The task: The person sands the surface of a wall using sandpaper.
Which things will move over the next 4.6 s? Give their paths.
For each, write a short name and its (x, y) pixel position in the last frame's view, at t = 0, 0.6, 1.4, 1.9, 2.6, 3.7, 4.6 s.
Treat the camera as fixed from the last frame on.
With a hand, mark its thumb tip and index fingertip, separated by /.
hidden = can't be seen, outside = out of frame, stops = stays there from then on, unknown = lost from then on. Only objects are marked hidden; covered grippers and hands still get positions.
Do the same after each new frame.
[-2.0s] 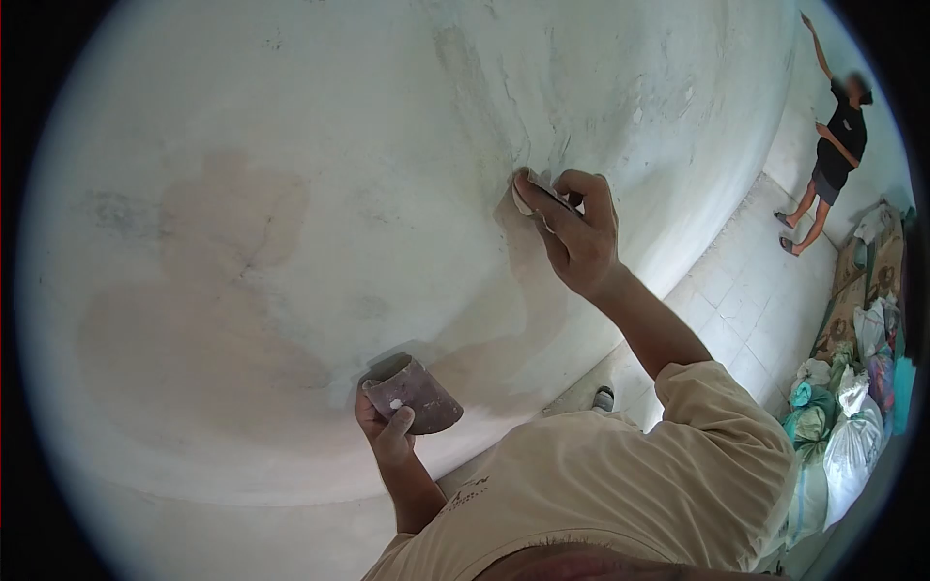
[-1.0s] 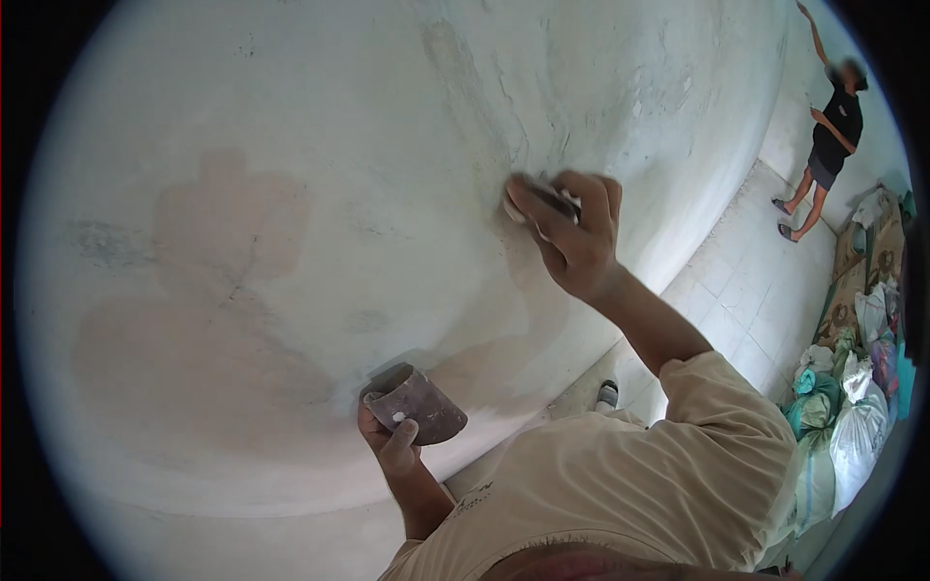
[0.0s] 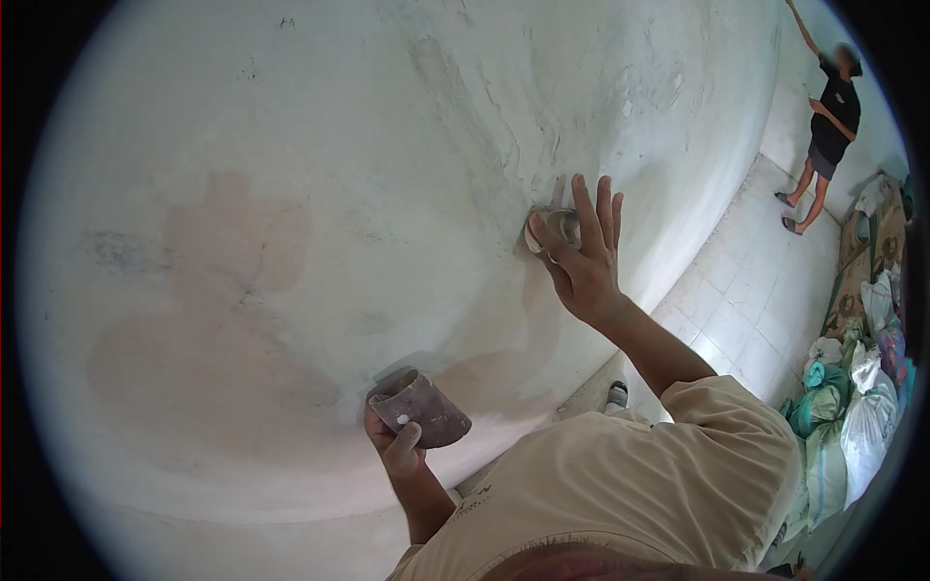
large curved brown sandpaper sheet: (421, 410) (416, 408) (421, 406) (430, 403) (425, 409) (438, 402) (427, 412)
small rolled sandpaper piece: (552, 229) (515, 181) (526, 174) (533, 170) (526, 174) (532, 156) (473, 368)
left hand: (412, 424)/(387, 380) (407, 424)/(381, 381) (412, 420)/(387, 380) (421, 415)/(397, 376) (416, 423)/(393, 384) (431, 414)/(404, 374) (404, 415)/(402, 389)
right hand: (539, 243)/(525, 217) (503, 214)/(483, 177) unknown

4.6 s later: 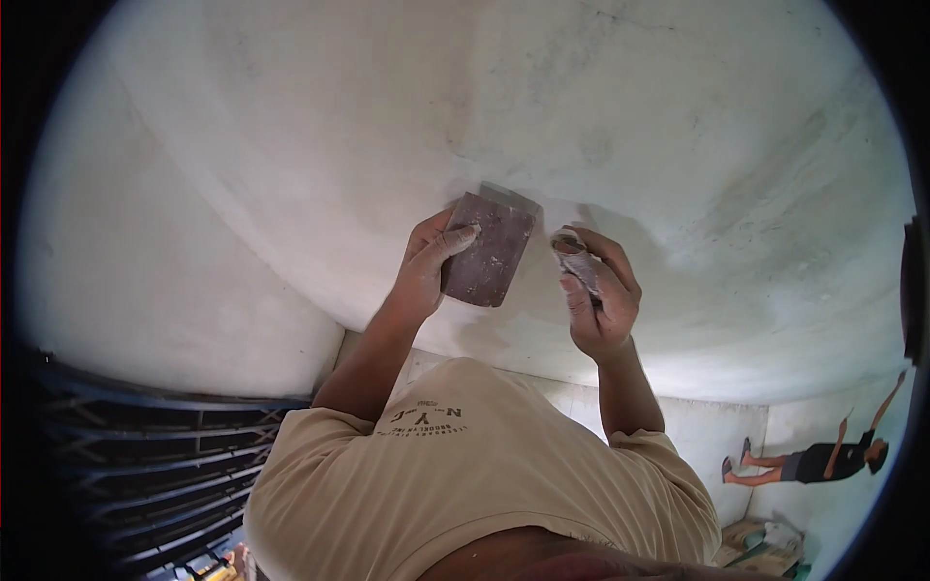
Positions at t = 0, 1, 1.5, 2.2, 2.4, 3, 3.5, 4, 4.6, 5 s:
large curved brown sandpaper sheet: (487, 250) (710, 154) (732, 218) (729, 209) (722, 212) (700, 219) (719, 207) (752, 166) (723, 206) (755, 178)
small rolled sandpaper piece: (577, 261) (800, 321) (788, 323) (782, 325) (756, 332) (735, 332) stops
left hand: (471, 232)/(489, 214) (700, 179)/(730, 153) (739, 240)/(758, 196) (737, 235)/(747, 185) unknown
right hand: (556, 278)/(564, 252) (810, 336)/(816, 311) (798, 342)/(803, 310) (789, 346)/(797, 320) (759, 345)/(762, 319) (737, 347)/(736, 324) stops

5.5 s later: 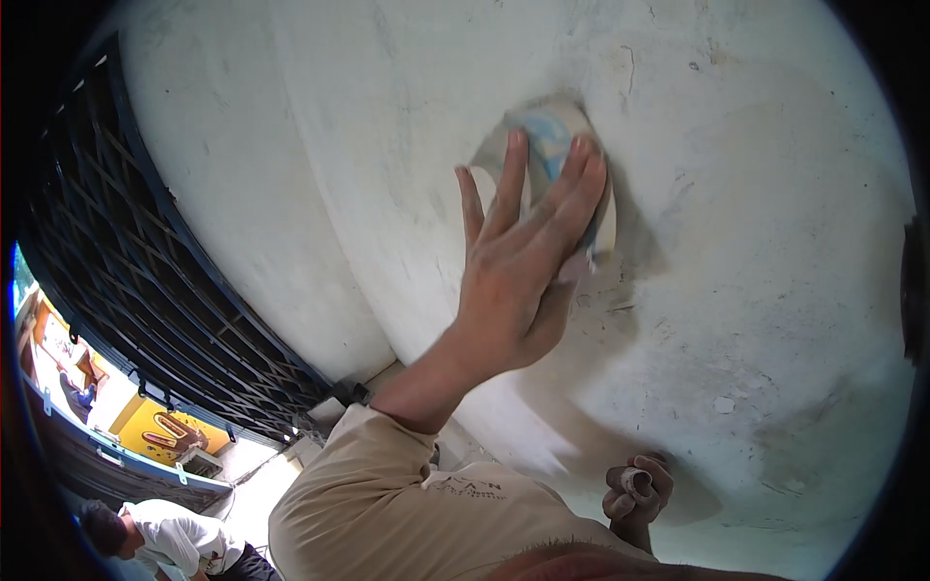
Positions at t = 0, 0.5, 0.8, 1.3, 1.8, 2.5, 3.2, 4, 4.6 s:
large curved brown sandpaper sheet: (549, 182) (542, 245) (546, 221) (537, 189) (501, 81) (535, 213) (517, 221) (518, 322) (511, 355)
left hand: (576, 243)/(596, 160) (563, 296)/(589, 224) (566, 282)/(591, 203) (563, 250)/(587, 165) (553, 153)/(551, 58) (553, 269)/(574, 190) (546, 276)/(553, 205) (545, 359)/(544, 304) (533, 386)/(530, 341)

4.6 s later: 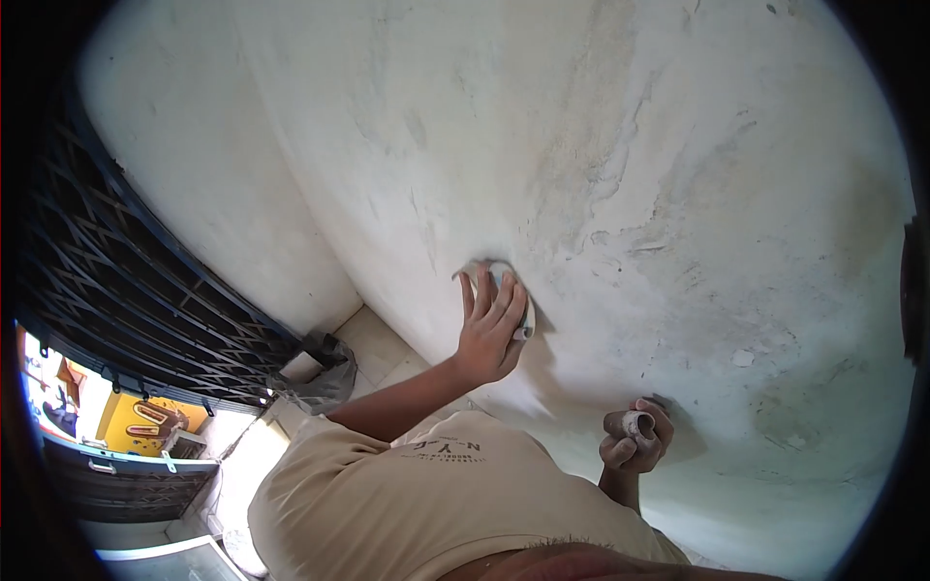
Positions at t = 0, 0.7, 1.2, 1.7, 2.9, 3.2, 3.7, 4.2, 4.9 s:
large curved brown sandpaper sheet: (498, 298) (458, 286) (359, 172) stops
small rolled sandpaper piece: (631, 426) (608, 399) (554, 293) (550, 284) (554, 313) (553, 306) (654, 353) (574, 314) (576, 305)
left hand: (523, 330)/(519, 281) (468, 321)/(477, 284) (387, 196)/(363, 155) stops
right hand: (631, 442)/(639, 418) (595, 402)/(612, 383) (524, 291)/(547, 277) (545, 262)/(545, 262) (546, 295)/(555, 280) (546, 289)/(549, 280) (640, 324)/(630, 335) (590, 311)/(593, 304) (584, 295)/(608, 306)

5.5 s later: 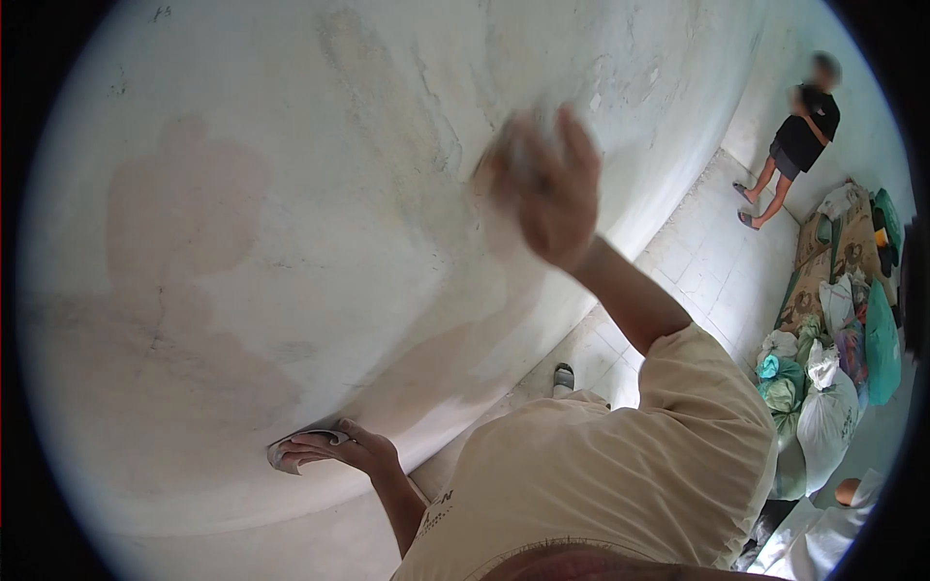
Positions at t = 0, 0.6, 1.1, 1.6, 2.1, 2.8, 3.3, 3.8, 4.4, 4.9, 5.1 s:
large curved brown sandpaper sheet: (305, 446) (304, 447) (305, 446) (305, 445) (308, 442) (308, 444) (292, 447) (295, 451) stops
small rolled sandpaper piece: (511, 167) (542, 120) outside outside hidden hidden hidden hidden (296, 407) (233, 323) (103, 75)
left hand: (336, 421)/(287, 437) (336, 420)/(287, 439) (337, 424)/(288, 438) (339, 430)/(290, 436) (341, 430)/(292, 431) (341, 434)/(296, 431) (330, 443)/(285, 434) (338, 450)/(293, 436) (338, 464)/(286, 447) (339, 460)/(286, 443) (341, 455)/(287, 441)
right hand: (498, 196)/(494, 171) (529, 125)/(519, 113) (491, 29)/outside outside unknown

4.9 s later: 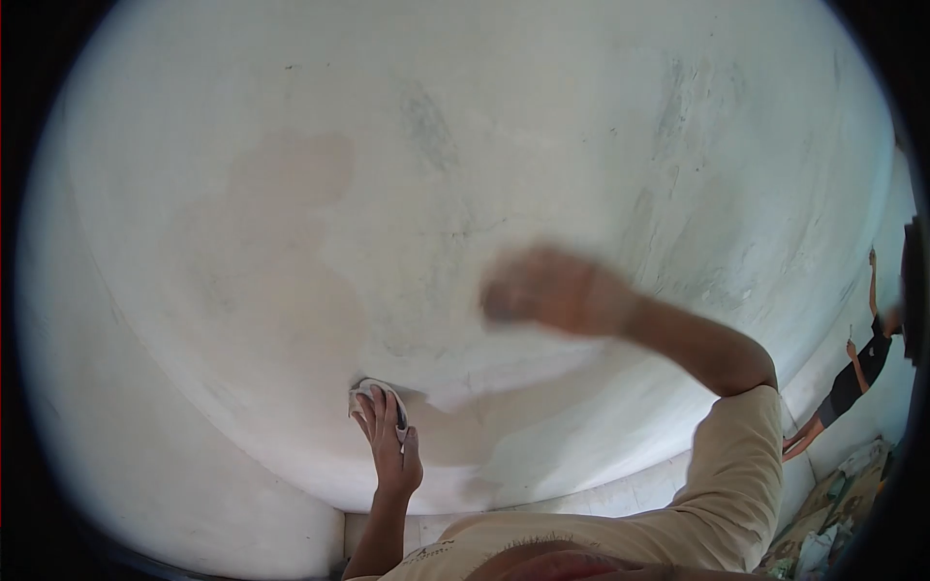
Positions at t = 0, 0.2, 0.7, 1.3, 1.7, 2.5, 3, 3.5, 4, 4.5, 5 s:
small rolled sandpaper piece: (504, 298) (576, 150) (505, 243) (552, 249) (683, 333) (622, 394) (614, 401) (679, 374) (721, 358) (742, 335) (757, 320)
right hand: (525, 300)/(500, 289) (583, 182)/(560, 157) (528, 264)/(492, 236) (552, 290)/(540, 260) (652, 338)/(670, 319) (616, 403)/(638, 391) (615, 404)/(635, 392) (669, 379)/(689, 368) (716, 359)/(727, 352) (738, 337)/(748, 328) (755, 328)/(767, 317)

